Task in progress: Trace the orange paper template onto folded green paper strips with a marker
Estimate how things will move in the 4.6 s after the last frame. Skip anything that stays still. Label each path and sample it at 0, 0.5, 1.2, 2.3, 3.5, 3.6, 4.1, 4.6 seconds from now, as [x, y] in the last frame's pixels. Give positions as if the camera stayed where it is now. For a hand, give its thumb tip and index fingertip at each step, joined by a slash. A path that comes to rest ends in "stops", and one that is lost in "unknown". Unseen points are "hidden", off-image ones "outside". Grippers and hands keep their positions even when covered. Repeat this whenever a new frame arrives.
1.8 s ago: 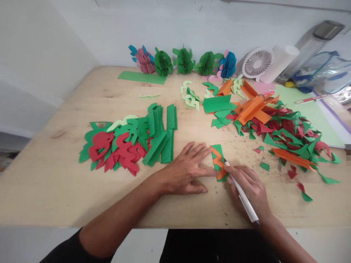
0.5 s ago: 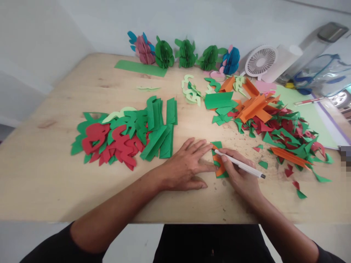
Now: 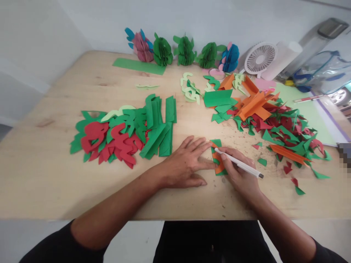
white marker pen: [239, 163] [241, 167] [238, 162] [244, 161] [244, 154] stops

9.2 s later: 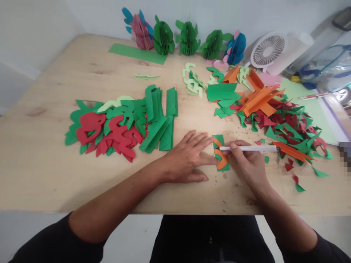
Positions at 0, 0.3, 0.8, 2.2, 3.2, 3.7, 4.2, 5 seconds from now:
white marker pen: [250, 148] [247, 148] [250, 148] [252, 148] [257, 156] [245, 181] [244, 183] [242, 183]
right hand: [230, 144]/[225, 149] [228, 144]/[224, 149] [231, 144]/[226, 148] [232, 143]/[228, 147] [235, 150]/[229, 146] [229, 171]/[221, 160] [230, 170]/[221, 159] [230, 171]/[223, 162]

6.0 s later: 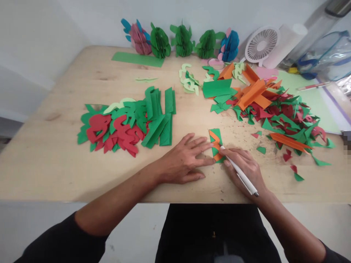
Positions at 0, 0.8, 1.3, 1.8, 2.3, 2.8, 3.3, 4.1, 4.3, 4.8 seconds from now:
white marker pen: [239, 171] [241, 171] [241, 170] [240, 170] [240, 171] [240, 171] [240, 172] [247, 159] [244, 159] [242, 158]
right hand: [226, 160]/[218, 152] [228, 159]/[222, 151] [229, 159]/[222, 149] [229, 159]/[222, 149] [228, 159]/[222, 151] [227, 159]/[222, 152] [227, 160]/[222, 153] [223, 153]/[221, 151] [220, 152]/[219, 151] [220, 152]/[219, 152]

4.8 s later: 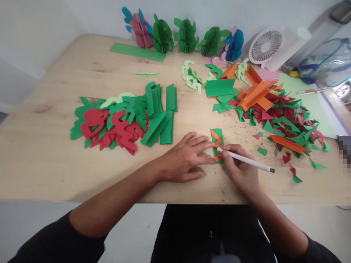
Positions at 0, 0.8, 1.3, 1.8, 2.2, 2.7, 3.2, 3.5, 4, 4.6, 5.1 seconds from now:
white marker pen: [245, 159] [247, 162] [250, 163] [252, 165] [252, 166] [252, 166] [252, 167] [250, 169] [247, 169] [248, 162] [243, 160]
right hand: [223, 153]/[221, 152] [225, 153]/[223, 153] [228, 155]/[226, 155] [229, 156]/[227, 157] [229, 157]/[228, 158] [229, 158]/[228, 159] [228, 158]/[227, 159] [226, 159]/[225, 162] [224, 161]/[222, 163] [226, 154]/[224, 153] [223, 152]/[220, 152]

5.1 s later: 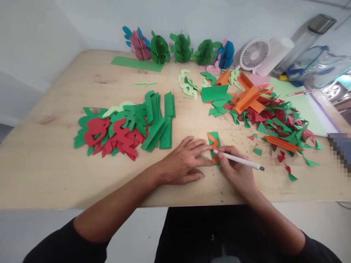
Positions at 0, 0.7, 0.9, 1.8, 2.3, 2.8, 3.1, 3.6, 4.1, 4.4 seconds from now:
white marker pen: [239, 160] [245, 164] [254, 168] [253, 177] [253, 176] [253, 175] [256, 176] [259, 196] [273, 196] [271, 195]
orange zigzag paper template: [215, 148] [215, 148] [215, 148] [218, 152] [220, 153] [218, 153] [223, 159] [239, 174] [249, 172] [246, 170]
folded green paper strip: [216, 148] [216, 148] [216, 148] [216, 148] [216, 148] [216, 148] [218, 153] [225, 157] [219, 152] [218, 149]
left hand: [202, 176]/[213, 165] [202, 177]/[213, 166] [202, 176]/[212, 166] [212, 150]/[212, 149] [212, 151]/[213, 152] [208, 144]/[210, 143] [208, 152]/[208, 154] [218, 162]/[217, 162] [219, 169]/[219, 160] [214, 163]/[215, 166]
right hand: [219, 153]/[217, 154] [226, 157]/[223, 157] [231, 157]/[227, 155] [241, 165]/[233, 157] [244, 166]/[235, 158] [243, 166]/[235, 158] [247, 165]/[238, 156] [247, 178]/[242, 173] [258, 178]/[254, 172] [257, 177]/[253, 171]

